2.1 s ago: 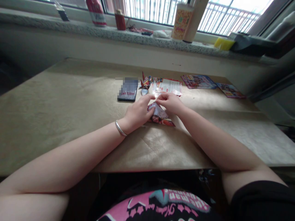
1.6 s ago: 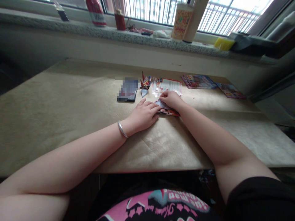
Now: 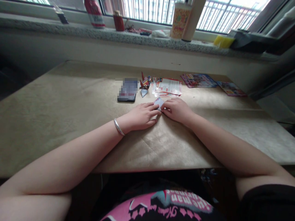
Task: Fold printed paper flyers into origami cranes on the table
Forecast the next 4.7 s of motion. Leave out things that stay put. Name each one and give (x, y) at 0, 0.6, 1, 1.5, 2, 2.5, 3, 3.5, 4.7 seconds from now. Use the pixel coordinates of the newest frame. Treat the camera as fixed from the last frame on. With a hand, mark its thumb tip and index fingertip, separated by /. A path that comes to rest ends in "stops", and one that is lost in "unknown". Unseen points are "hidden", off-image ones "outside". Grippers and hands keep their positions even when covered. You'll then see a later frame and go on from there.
right hand: (163, 110)/(162, 111) (167, 114)/(161, 115) (167, 114)/(162, 115) (167, 113)/(162, 114) (167, 112)/(162, 112) (165, 113)/(160, 104) (167, 113)/(162, 113) (168, 114)/(162, 115) (183, 113)/(179, 116)

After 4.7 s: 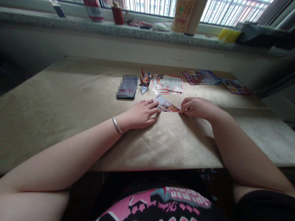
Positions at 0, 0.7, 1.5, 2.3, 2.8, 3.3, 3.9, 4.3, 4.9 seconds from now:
right hand: (184, 112)/(179, 114) (187, 107)/(183, 109) (170, 111)/(165, 112) (170, 111)/(165, 112) (170, 110)/(165, 112) (166, 110)/(164, 110) (164, 110)/(163, 110) (164, 109)/(163, 111) (168, 109)/(168, 109)

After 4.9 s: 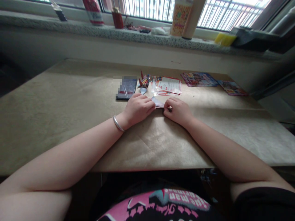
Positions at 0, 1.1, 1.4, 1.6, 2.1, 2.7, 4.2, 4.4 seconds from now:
red-bordered printed paper flyer: (158, 104) (159, 104) (158, 104) (159, 104) (161, 104) (167, 105) (160, 107) (160, 107)
left hand: (156, 107)/(150, 109) (155, 107)/(151, 109) (158, 109)/(154, 110) (158, 110)/(154, 111) (154, 107)/(151, 110) (149, 107)/(147, 109) (154, 114)/(157, 98) (153, 114)/(157, 98)
right hand: (167, 110)/(166, 110) (166, 108)/(166, 110) (162, 110)/(163, 112) (162, 110)/(162, 112) (169, 111)/(169, 113) (177, 111)/(176, 112) (166, 110)/(163, 99) (167, 109)/(163, 99)

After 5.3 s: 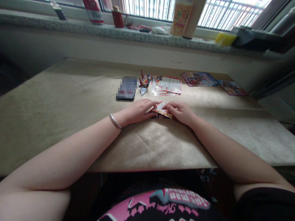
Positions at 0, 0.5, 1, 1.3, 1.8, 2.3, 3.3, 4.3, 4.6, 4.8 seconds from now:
red-bordered printed paper flyer: (161, 110) (162, 119) (163, 120) (163, 115) (162, 111) (160, 105) (161, 104) (165, 105) stops
left hand: (156, 114)/(160, 106) (153, 114)/(159, 110) (153, 118)/(160, 110) (152, 117)/(156, 111) (153, 123)/(159, 110) (152, 118)/(157, 114) (153, 115)/(156, 111) (152, 116)/(159, 111) stops
right hand: (166, 106)/(164, 112) (168, 121)/(166, 124) (167, 120)/(163, 114) (169, 113)/(167, 104) (169, 111)/(166, 106) (166, 123)/(162, 114) (167, 119)/(161, 116) (171, 110)/(173, 111) stops

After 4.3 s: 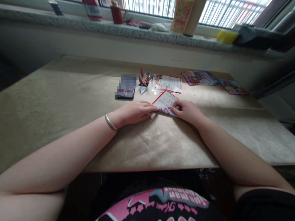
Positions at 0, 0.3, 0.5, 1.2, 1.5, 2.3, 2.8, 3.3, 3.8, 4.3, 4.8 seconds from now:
left hand: (152, 115)/(159, 110) (152, 113)/(158, 112) (152, 113)/(158, 111) (158, 121)/(163, 111) (157, 120)/(162, 112) (156, 119)/(160, 111) (154, 117)/(156, 112) (151, 112)/(150, 113) (155, 117)/(159, 112) (157, 116)/(158, 109) (157, 117)/(159, 109)
right hand: (172, 110)/(173, 111) (172, 110)/(174, 112) (172, 110)/(174, 111) (169, 109)/(169, 108) (167, 109)/(171, 111) (167, 108)/(171, 110) (167, 109)/(171, 110) (167, 109)/(170, 110) (168, 109)/(171, 110) (165, 106)/(167, 107) (168, 106)/(170, 107)

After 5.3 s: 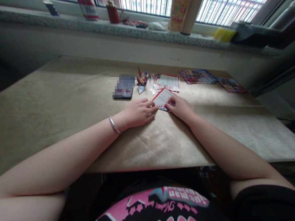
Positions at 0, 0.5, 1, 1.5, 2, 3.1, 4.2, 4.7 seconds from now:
left hand: (155, 116)/(159, 108) (155, 116)/(158, 109) (154, 114)/(157, 110) (154, 113)/(156, 110) (146, 110)/(149, 111) (149, 112)/(153, 110) (146, 109)/(148, 111) (145, 109)/(147, 111)
right hand: (166, 105)/(167, 105) (164, 109)/(160, 110) (165, 109)/(160, 110) (163, 108)/(159, 110) (164, 109)/(159, 110) (164, 110)/(157, 109) (180, 108)/(174, 112) (185, 107)/(178, 112)

